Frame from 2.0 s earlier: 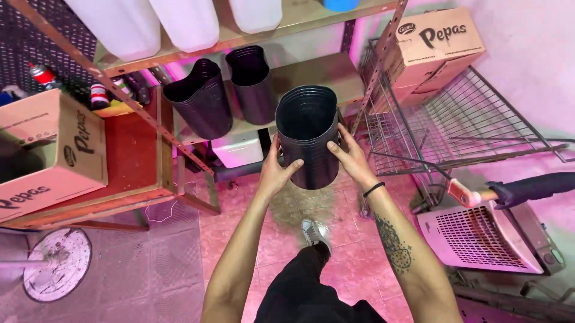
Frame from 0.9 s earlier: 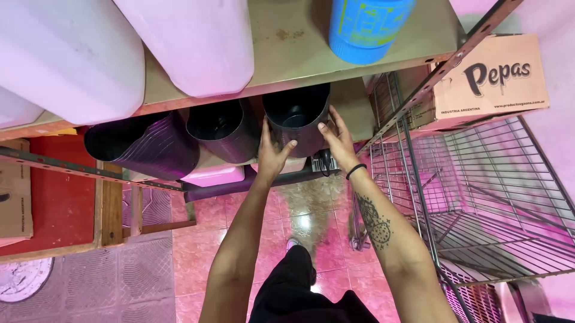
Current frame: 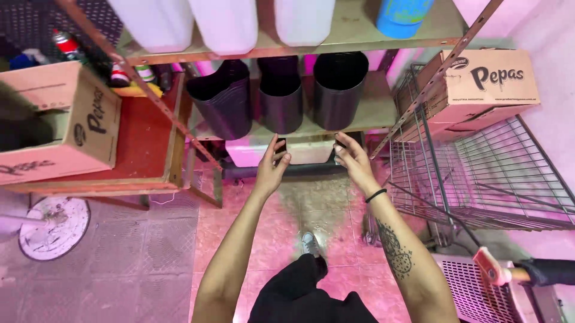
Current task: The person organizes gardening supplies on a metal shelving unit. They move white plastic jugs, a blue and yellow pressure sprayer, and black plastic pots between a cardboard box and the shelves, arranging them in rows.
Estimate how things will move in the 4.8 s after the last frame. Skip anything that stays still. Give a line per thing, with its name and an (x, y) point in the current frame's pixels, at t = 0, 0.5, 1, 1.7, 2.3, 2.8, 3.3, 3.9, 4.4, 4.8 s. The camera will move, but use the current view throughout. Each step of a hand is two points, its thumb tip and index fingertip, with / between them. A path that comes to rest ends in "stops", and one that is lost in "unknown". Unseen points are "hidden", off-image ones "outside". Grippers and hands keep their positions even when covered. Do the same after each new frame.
dented stack of black plastic pots: (20, 121) (20, 121) (20, 121) (20, 121) (17, 117) outside (19, 98) (205, 191) (349, 226) (390, 189)
left hand: (288, 155)/(276, 134) (182, 209)/(169, 188) (45, 236)/(23, 219) outside (12, 150)/outside outside (5, 143)/outside (192, 236)/(157, 203) (329, 257)/(316, 219) (371, 215)/(359, 181)
right hand: (336, 147)/(339, 131) (242, 186)/(241, 166) (118, 199)/(116, 176) (21, 142)/(33, 120) (3, 143)/(35, 119) outside (42, 127)/(58, 97) (226, 220)/(246, 188) (351, 256)/(377, 230) (390, 215)/(412, 193)

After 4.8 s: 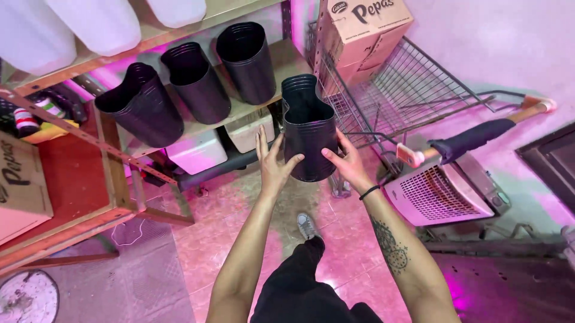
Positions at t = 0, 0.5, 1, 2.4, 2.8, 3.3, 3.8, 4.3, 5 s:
dented stack of black plastic pots: (309, 127) (302, 65) (287, 57) (291, 60) stops
left hand: (304, 156)/(283, 132) (302, 100)/(284, 84) (288, 89)/(269, 77) (263, 182)/(240, 169) (264, 253)/(241, 236) (233, 307)/(210, 285) outside outside outside
right hand: (319, 150)/(332, 125) (313, 98)/(321, 76) (300, 89)/(309, 68) (321, 142)/(321, 126) (342, 206)/(337, 180) (336, 253)/(330, 222) (317, 292)/(312, 255) (313, 320)/(308, 280) (304, 307)/(297, 272)

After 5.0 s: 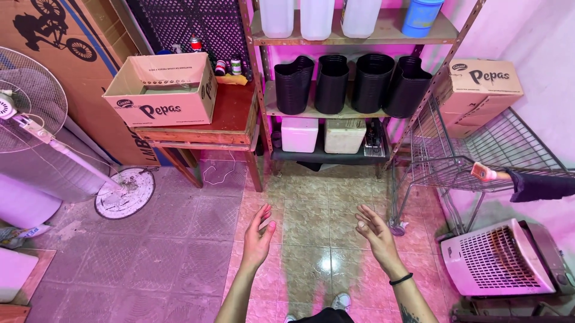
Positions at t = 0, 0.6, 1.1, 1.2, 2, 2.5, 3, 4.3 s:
white plastic jug: (277, 17) (277, 17) (277, 17) (277, 17) outside (280, 1) (260, 66) (228, 80)
left hand: (274, 222)/(267, 204) (289, 158)/(280, 141) (278, 90)/(265, 77) (276, 76)/(263, 63) (276, 16)/(262, 7) (273, 24)/(258, 7) (257, 96)/(239, 82) (229, 106)/(217, 99)
right hand: (360, 224)/(362, 206) (352, 158)/(354, 139) (325, 92)/(328, 76) (319, 78)/(323, 64) (287, 18)/(306, 6) (284, 28)/(301, 14) (271, 100)/(283, 83) (237, 99)/(246, 91)

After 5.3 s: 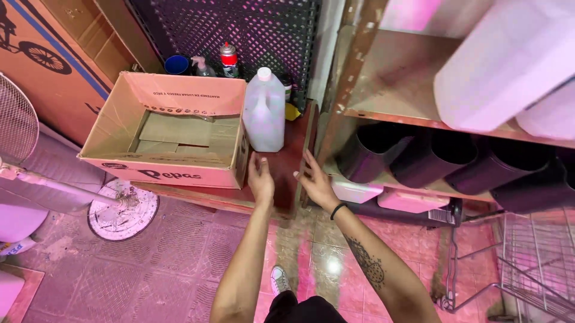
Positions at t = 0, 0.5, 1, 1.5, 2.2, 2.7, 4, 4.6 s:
white plastic jug: (503, 67) (503, 67) (503, 67) (503, 67) (513, 49) (552, 83) (308, 193) (307, 142)
left hand: (264, 158)/(252, 152) (343, 253)/(333, 225) (474, 290)/(457, 245) (522, 200)/(487, 149) (503, 92)/(468, 43) (509, 152)/(489, 97) (301, 227)/(282, 203) (295, 173)/(283, 151)
right hand: (295, 172)/(306, 148) (409, 258)/(422, 224) (517, 301)/(540, 264) (547, 222)/outside (531, 89)/(550, 68) (540, 149)/outside (314, 227)/(330, 205) (302, 179)/(326, 163)

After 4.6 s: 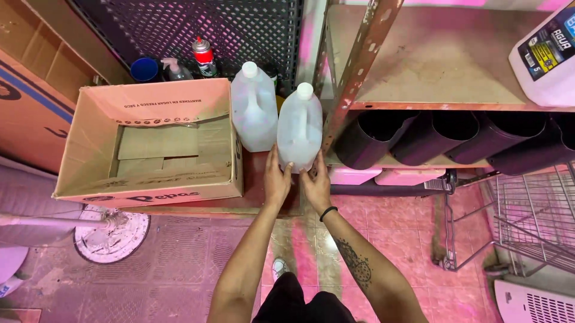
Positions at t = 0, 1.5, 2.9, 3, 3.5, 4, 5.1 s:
white plastic jug with label: (548, 61) (548, 61) (548, 61) outside outside outside (286, 199)
left hand: (291, 163)/(274, 141) (380, 258)/(360, 231) outside/(572, 14) outside/(570, 10) outside (573, 214)/(554, 170) (290, 239)/(262, 217)
right hand: (300, 168)/(321, 147) (449, 259)/(465, 230) outside outside outside (574, 207)/outside (302, 237)/(313, 204)

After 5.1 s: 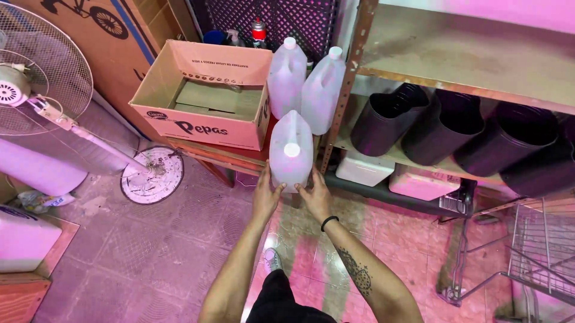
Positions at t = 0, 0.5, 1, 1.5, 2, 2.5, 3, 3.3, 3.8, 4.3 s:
white plastic jug with label: (291, 151) (283, 123) (276, 120) stops
left hand: (286, 185)/(268, 159) (277, 156)/(263, 138) (272, 151)/(257, 137) (306, 185)/(293, 162) (473, 232)/(469, 196) outside outside outside outside outside
right hand: (296, 184)/(313, 162) (285, 151)/(304, 135) (290, 154)/(305, 135) (377, 187)/(393, 162) (555, 256)/outside outside outside outside outside outside

